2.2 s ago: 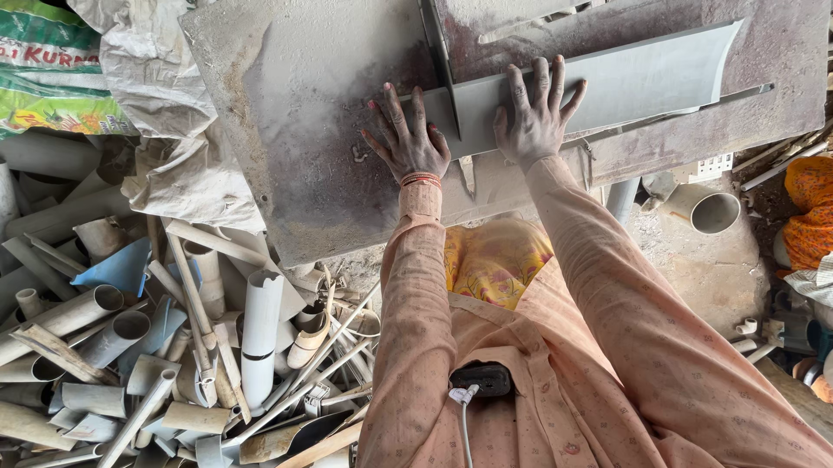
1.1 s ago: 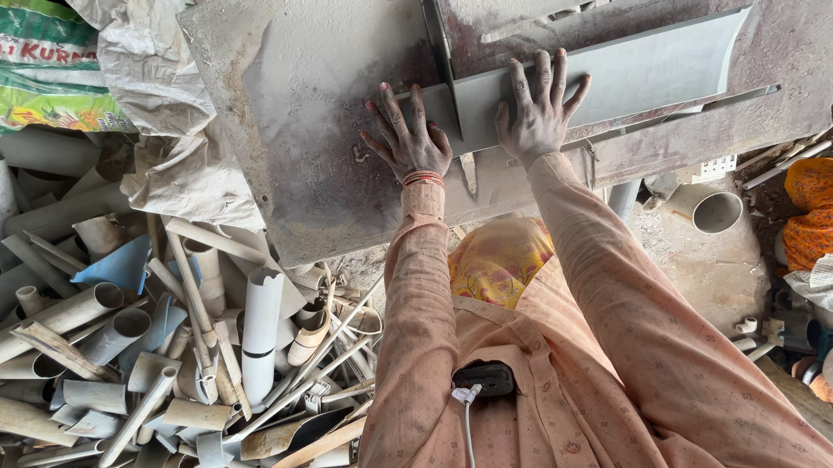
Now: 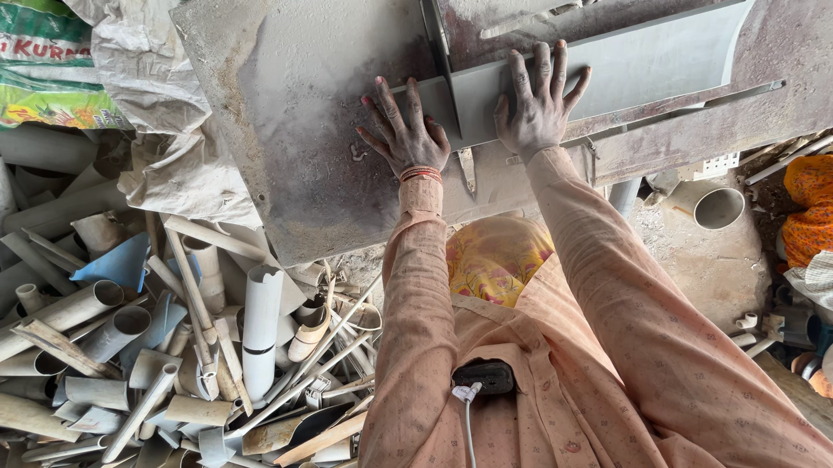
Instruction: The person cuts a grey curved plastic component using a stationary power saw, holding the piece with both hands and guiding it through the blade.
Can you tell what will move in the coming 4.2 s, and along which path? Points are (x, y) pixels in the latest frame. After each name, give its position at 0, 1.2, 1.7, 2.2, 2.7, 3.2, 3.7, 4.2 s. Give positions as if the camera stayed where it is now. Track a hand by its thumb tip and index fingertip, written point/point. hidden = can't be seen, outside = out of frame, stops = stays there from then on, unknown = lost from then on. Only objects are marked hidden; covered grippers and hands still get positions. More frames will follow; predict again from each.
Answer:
long grey curved plastic piece: (583, 74) (578, 73) (578, 73) (579, 73) (588, 82) (607, 126) (581, 134) (566, 199)
small grey plastic offcut: hidden hidden hidden hidden (396, 104) (406, 194) (390, 197) hidden
left hand: (424, 122)/(410, 76) (421, 121)/(407, 77) (419, 118)/(405, 74) (420, 118)/(406, 74) (401, 103)/(365, 76) (435, 204)/(378, 163) (417, 230)/(401, 209) (291, 403)/(275, 383)
right hand: (507, 100)/(516, 49) (503, 101)/(512, 49) (503, 100)/(512, 47) (502, 102)/(511, 49) (494, 70)/(529, 25) (530, 181)/(527, 121) (547, 210)/(500, 152) (559, 227)/(513, 197)

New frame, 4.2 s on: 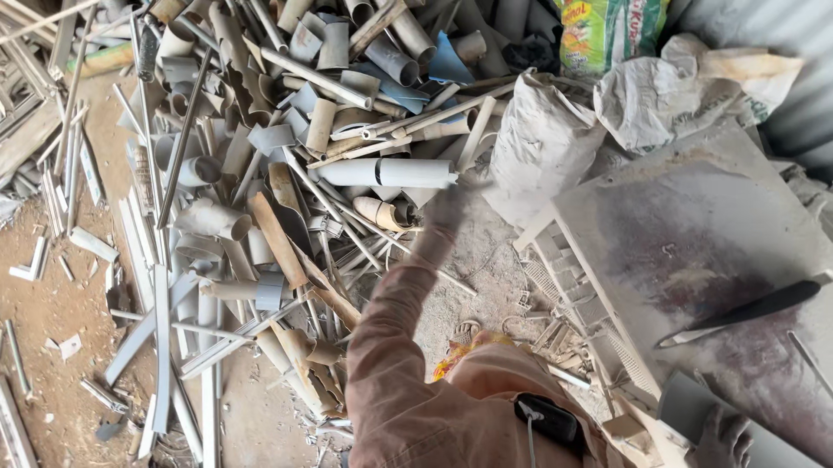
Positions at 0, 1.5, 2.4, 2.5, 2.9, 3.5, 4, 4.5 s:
long grey curved plastic piece: (735, 436) (738, 402) (730, 380) stops
left hand: (466, 200)/(484, 185) (637, 327)/(676, 303) (632, 307)/(671, 286) (632, 306)/(670, 286) (641, 301)/(680, 287) (639, 298)/(676, 289) (639, 304)/(686, 290) (638, 307)/(692, 290)
right hand: (685, 431)/(718, 384) (683, 390)/(756, 372) (679, 362)/(733, 349) (679, 361)/(734, 350) (684, 359)/(734, 356) (684, 359)/(740, 354) stops

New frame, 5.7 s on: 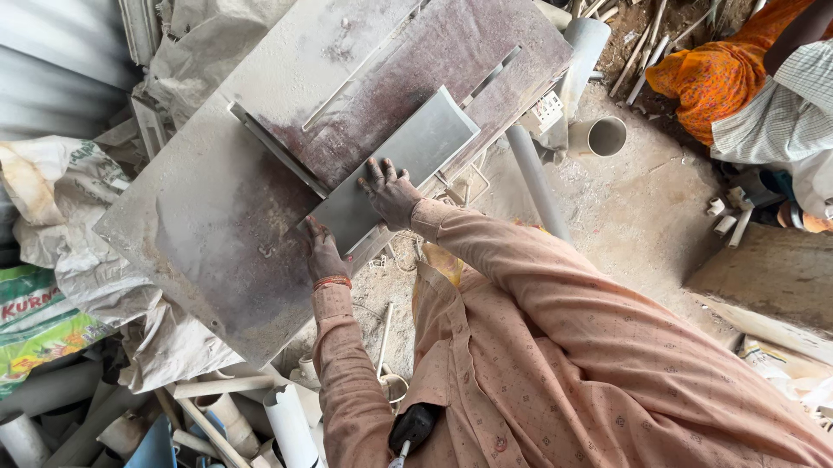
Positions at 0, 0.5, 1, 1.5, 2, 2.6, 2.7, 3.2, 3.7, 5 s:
left hand: (350, 256)/(322, 224) (355, 257)/(323, 223) (357, 254)/(333, 226) (361, 255)/(336, 223) (358, 251)/(335, 219) stops

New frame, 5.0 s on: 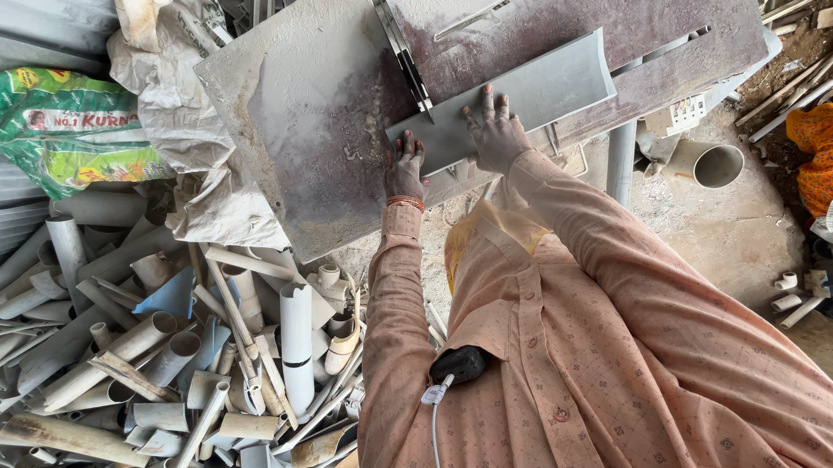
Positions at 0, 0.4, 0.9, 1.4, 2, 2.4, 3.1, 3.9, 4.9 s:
right hand: (471, 158)/(465, 109) (472, 157)/(465, 109) (472, 157)/(464, 107) (471, 157)/(465, 108) (471, 154)/(464, 108) (471, 154)/(464, 108) (470, 153)/(461, 107) (480, 148)/(466, 103) (483, 143)/(471, 99)

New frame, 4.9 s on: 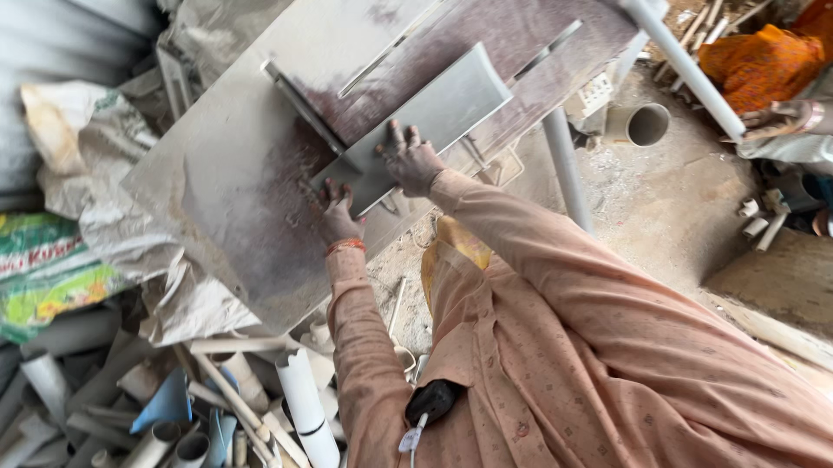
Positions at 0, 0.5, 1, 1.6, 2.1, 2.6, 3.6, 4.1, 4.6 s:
long grey curved plastic piece: (411, 131) (416, 133) (395, 166) (395, 162) (386, 162) stops
long bent grey pipe: (657, 32) (657, 32) outside (536, 31) (535, 45) stops
left hand: (363, 220)/(349, 184) (370, 223)/(355, 188) (349, 248)/(330, 225) (351, 243)/(332, 219) stops
right hand: (404, 184)/(381, 148) (428, 156)/(421, 144) (606, 61)/(641, 23) (550, 54)/(560, 35) (446, 149)/(440, 107) (388, 212)/(369, 174) stops

